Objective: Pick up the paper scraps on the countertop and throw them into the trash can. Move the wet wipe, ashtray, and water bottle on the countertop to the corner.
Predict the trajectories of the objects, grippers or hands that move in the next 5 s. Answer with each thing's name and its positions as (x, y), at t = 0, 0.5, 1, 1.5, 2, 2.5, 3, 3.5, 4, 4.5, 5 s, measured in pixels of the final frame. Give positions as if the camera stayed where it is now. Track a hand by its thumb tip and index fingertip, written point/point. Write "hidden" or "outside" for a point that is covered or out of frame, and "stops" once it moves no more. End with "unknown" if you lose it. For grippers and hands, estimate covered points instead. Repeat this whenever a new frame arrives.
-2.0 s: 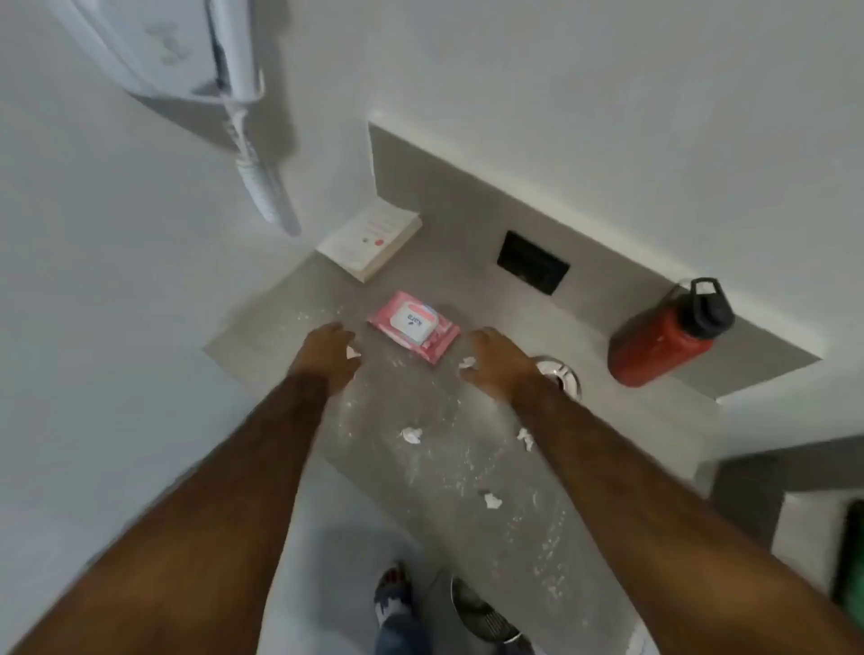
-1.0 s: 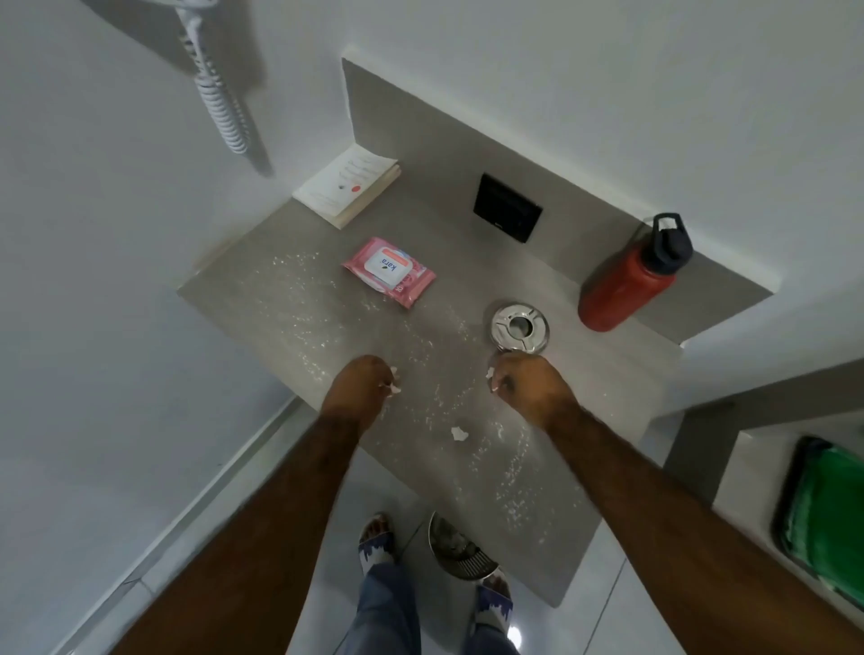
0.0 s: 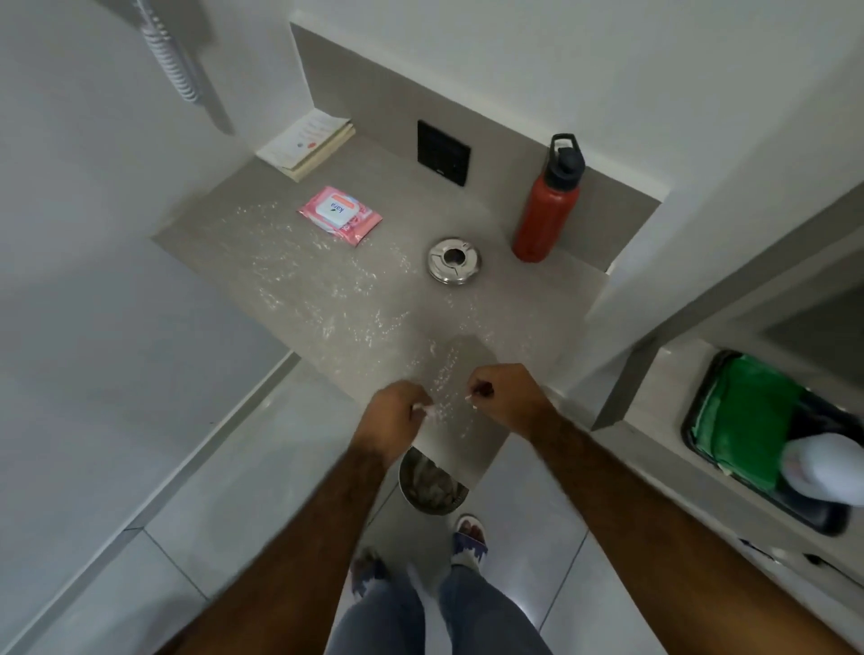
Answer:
white paper scrap: (428, 409) (420, 513) hidden hidden hidden hidden hidden hidden hidden hidden hidden
pink wet wipe pack: (340, 213) (340, 213) (340, 213) (340, 213) (340, 213) (340, 213) (347, 210) (326, 121) stops
round metal ashtray: (454, 259) (454, 259) (454, 259) (454, 259) (454, 259) (454, 259) (454, 259) (454, 259) (454, 259) (454, 258) (295, 155)
left hand: (415, 408)/(429, 406) (421, 518)/(420, 520) (420, 485)/(424, 479) (428, 503)/(415, 479) (378, 416)/(338, 384) (381, 305)/(350, 277) (369, 218)/(313, 184) (347, 136)/(302, 100) (344, 125)/(306, 106) (447, 282)/(452, 266) (303, 175)/(298, 165)
right hand: (474, 399)/(472, 395) (482, 533)/(485, 534) (446, 483)/(452, 475) (445, 501)/(464, 479) (477, 404)/(512, 376) (444, 313)/(486, 287) (443, 312)/(484, 286) (446, 312)/(486, 287) stops

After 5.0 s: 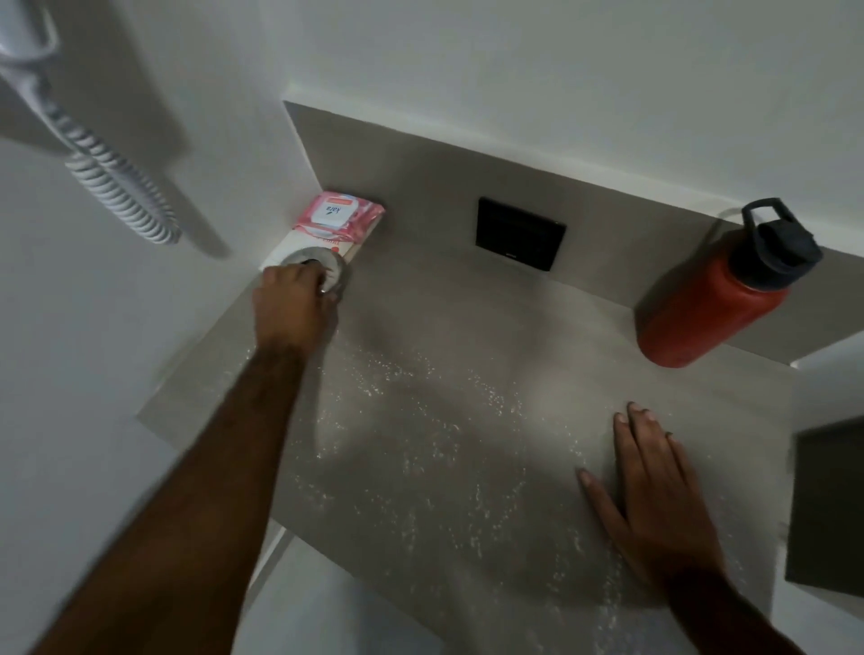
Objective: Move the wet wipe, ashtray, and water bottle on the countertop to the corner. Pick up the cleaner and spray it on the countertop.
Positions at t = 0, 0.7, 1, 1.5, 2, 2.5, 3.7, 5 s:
round metal ashtray: (313, 267) (300, 252) stops
red water bottle: (722, 294) (722, 294) (737, 282) (461, 235) (381, 191) (397, 203) stops
white spray bottle with yellow nozzle: outside outside outside outside outside outside outside (498, 496)
left hand: (328, 295)/(320, 281) (599, 359)/(569, 304) (775, 345)/(702, 277) (509, 258)/(465, 229) (425, 197)/(368, 182) (577, 380)/(522, 339) outside (357, 463)/(296, 447)
right hand: (587, 472)/(622, 417) (629, 451)/(679, 400) (667, 438)/(722, 399) (665, 439)/(717, 402) (663, 439)/(718, 398) (678, 443)/(727, 410) outside (396, 401)/(427, 436)

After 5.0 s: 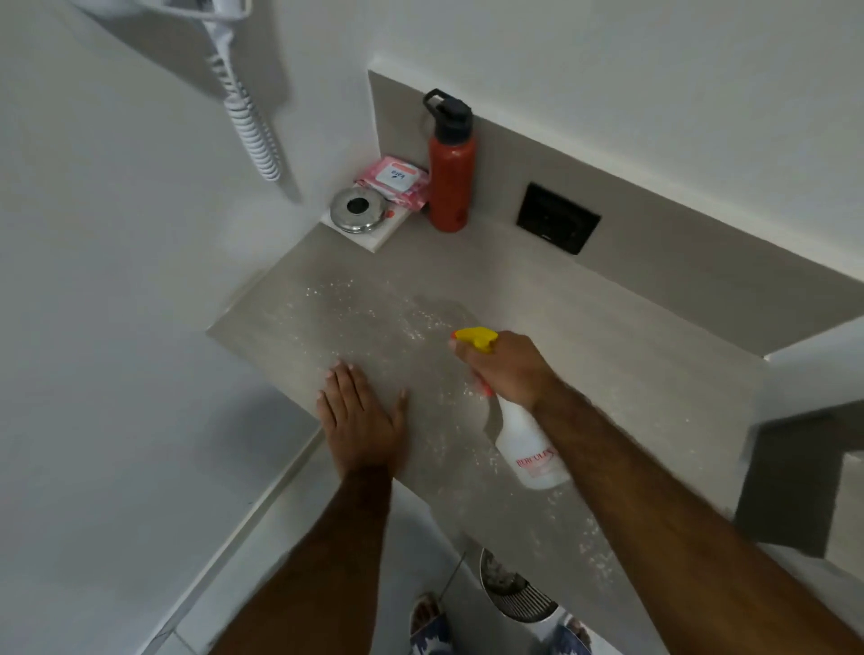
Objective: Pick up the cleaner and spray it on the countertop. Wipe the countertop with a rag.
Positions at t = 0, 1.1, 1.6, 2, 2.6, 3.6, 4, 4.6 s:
white spray bottle with yellow nozzle: (518, 425) (685, 550) (833, 576) outside outside outside outside hidden
green rag: outside outside outside outside outside outside (801, 482) (422, 433)
left hand: (401, 390)/(348, 372) (404, 395)/(352, 370) (526, 441)/(480, 398) outside outside outside (754, 446)/(778, 454) (385, 419)/(364, 398)
right hand: (450, 338)/(467, 373) (621, 422)/(634, 465) (848, 497)/(844, 485) outside outside outside outside (477, 445)/(490, 449)

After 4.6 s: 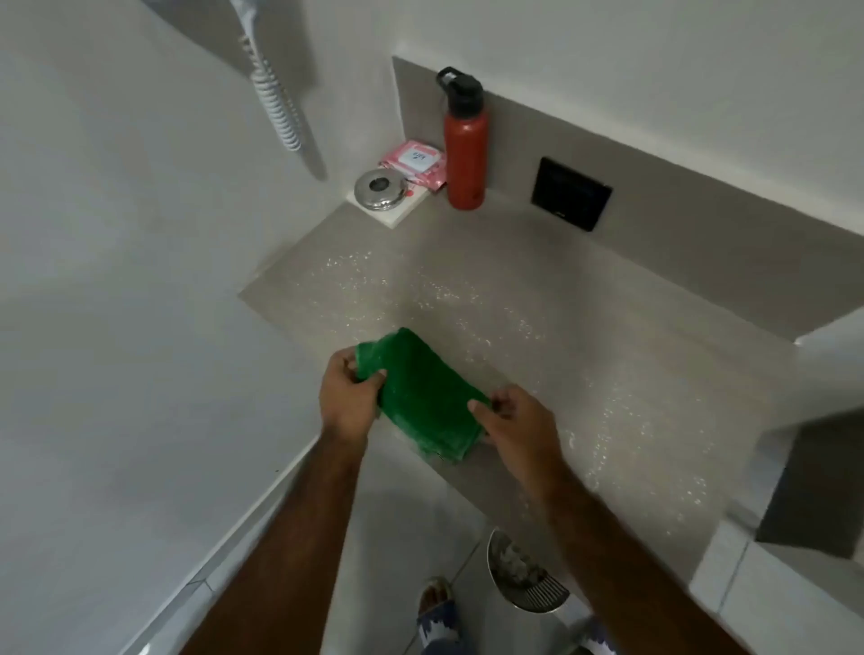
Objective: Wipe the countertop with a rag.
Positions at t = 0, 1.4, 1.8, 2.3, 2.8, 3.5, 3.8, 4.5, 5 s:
green rag: (421, 392) (307, 308) (360, 276) (367, 361) (551, 382) (511, 398) (396, 398) (586, 330) (585, 337)
left hand: (386, 374)/(368, 353) (339, 295)/(304, 277) (395, 269)/(367, 243) (396, 378)/(382, 332) (582, 416)/(589, 365) (546, 428)/(548, 372) (417, 432)/(420, 375) (628, 351)/(629, 307) (518, 326)/(500, 290)
right hand: (471, 404)/(485, 409) (521, 354)/(555, 326) (521, 353)/(554, 325) (604, 384)/(646, 368) (628, 394)/(651, 372) (627, 395)/(651, 370) (631, 394)/(654, 371) (646, 392)/(677, 368) (556, 321)/(599, 300)

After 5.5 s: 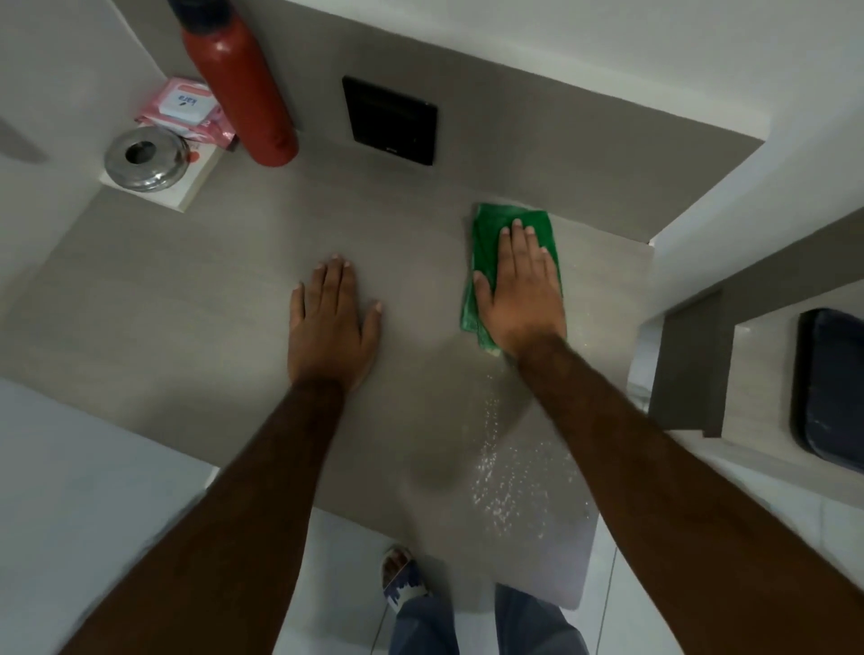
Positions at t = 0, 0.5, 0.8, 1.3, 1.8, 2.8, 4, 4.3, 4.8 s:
green rag: (513, 274) (476, 481) (559, 303) (507, 512) (515, 424) (573, 307) (373, 398) (262, 399) (87, 269)
left hand: (374, 304)/(342, 267) (378, 320)/(345, 287) (380, 322)/(345, 287) (377, 319)/(346, 284) (376, 318)/(345, 284) (377, 320)/(345, 285) (470, 394)/(424, 348) (316, 384)/(273, 350) (128, 240)/(92, 224)
right hand: (481, 271)/(512, 232) (449, 510)/(457, 449) (533, 306)/(550, 267) (485, 554)/(492, 489) (486, 421)/(513, 375) (546, 307)/(570, 270) (501, 301)/(506, 282) (423, 309)/(447, 275) (400, 302)/(433, 263)

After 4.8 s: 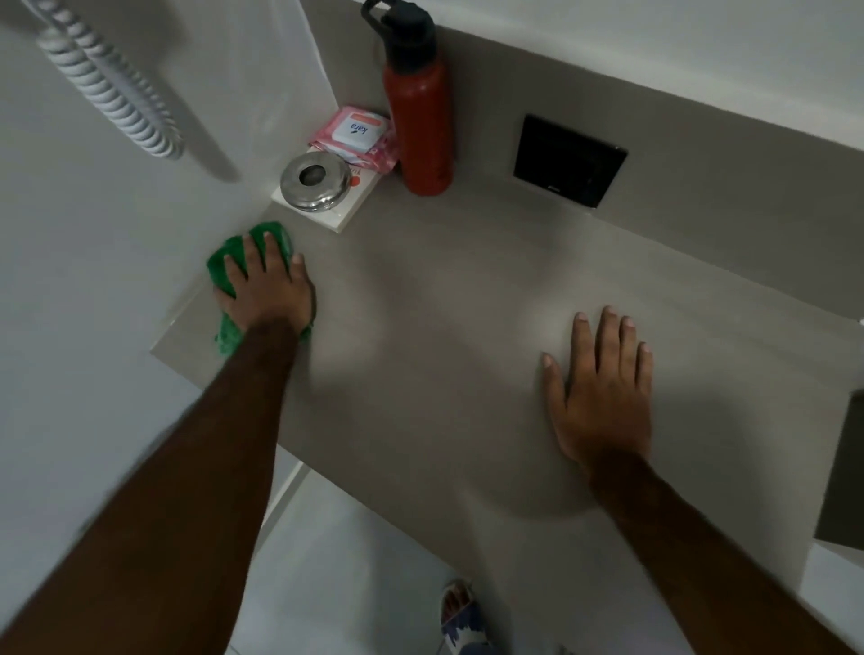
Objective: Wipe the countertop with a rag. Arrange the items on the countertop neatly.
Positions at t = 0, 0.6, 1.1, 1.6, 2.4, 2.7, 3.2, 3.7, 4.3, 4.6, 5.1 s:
green rag: (257, 281) (240, 297) (434, 363) (536, 461) (756, 471) outside outside outside outside outside hidden
left hand: (294, 258)/(265, 240) (273, 282)/(252, 256) (488, 373)/(465, 333) (567, 441)/(549, 370) outside outside outside outside outside/(822, 388) (546, 390)/(490, 324) (406, 360)/(352, 319)
right hand: (555, 356)/(594, 316) (558, 357)/(596, 318) (565, 358)/(589, 320) (646, 404)/(639, 393) (855, 648)/(827, 572) outside outside outside outside (641, 440)/(649, 370) (434, 221)/(491, 181)

